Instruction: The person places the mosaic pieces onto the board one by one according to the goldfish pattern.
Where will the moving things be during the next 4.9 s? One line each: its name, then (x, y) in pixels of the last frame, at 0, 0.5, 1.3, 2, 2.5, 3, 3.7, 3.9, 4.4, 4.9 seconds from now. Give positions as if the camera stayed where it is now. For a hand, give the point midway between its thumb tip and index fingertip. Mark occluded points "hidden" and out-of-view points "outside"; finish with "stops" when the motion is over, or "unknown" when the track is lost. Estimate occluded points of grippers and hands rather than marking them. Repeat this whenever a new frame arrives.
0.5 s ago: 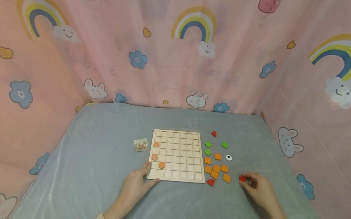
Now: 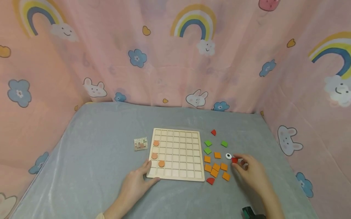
red quarter-circle mosaic piece: (235, 160) (235, 152) (236, 154) (235, 155) (234, 155) (233, 151) (207, 140) (202, 140) (190, 139) (173, 141)
right hand: (237, 159) (239, 152) (238, 153) (237, 153) (237, 154) (236, 150) (211, 140) (205, 139) (193, 138) (176, 141)

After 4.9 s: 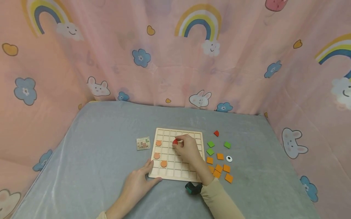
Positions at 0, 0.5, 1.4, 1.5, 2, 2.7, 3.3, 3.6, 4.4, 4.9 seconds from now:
right hand: (179, 141) (176, 143) (175, 143) (176, 144) (177, 144) (179, 143) (195, 142) (217, 141) (227, 154) (227, 156)

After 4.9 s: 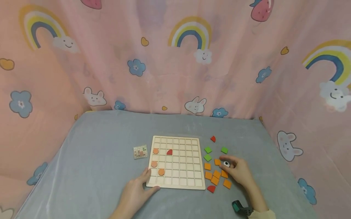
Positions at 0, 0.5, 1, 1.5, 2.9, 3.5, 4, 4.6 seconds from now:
orange square mosaic piece: (218, 162) (218, 162) (218, 161) (216, 158) (181, 149) (170, 155) (169, 157) (169, 157)
right hand: (224, 161) (224, 161) (223, 160) (222, 158) (186, 151) (175, 156) stops

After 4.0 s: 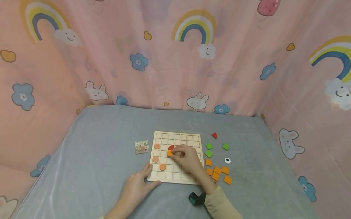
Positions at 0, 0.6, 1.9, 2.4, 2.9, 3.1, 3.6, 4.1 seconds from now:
right hand: (176, 154) (176, 154) (182, 151) (205, 151) (228, 151) (232, 152) (231, 158) (231, 157)

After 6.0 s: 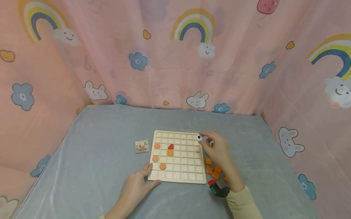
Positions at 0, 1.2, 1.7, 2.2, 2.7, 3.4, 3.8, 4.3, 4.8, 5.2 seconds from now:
white round eye piece: (199, 137) (174, 154) (172, 158) (171, 160) stops
right hand: (204, 137) (179, 154) (176, 159) (176, 161) (176, 162) (175, 162) (175, 162) (175, 161) (175, 161) (180, 156)

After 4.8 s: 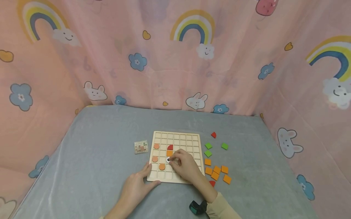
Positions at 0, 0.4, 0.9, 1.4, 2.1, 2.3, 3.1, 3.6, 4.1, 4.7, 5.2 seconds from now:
red quarter-circle mosaic piece: (213, 183) (213, 183) (213, 183) (213, 183) (213, 183) (213, 183) (209, 188) (208, 188) (211, 182) (209, 168) (197, 157)
right hand: (175, 161) (179, 156) (209, 152) (220, 177) (219, 180) (220, 180) (215, 188) (210, 189) (213, 183) (213, 167) (201, 157)

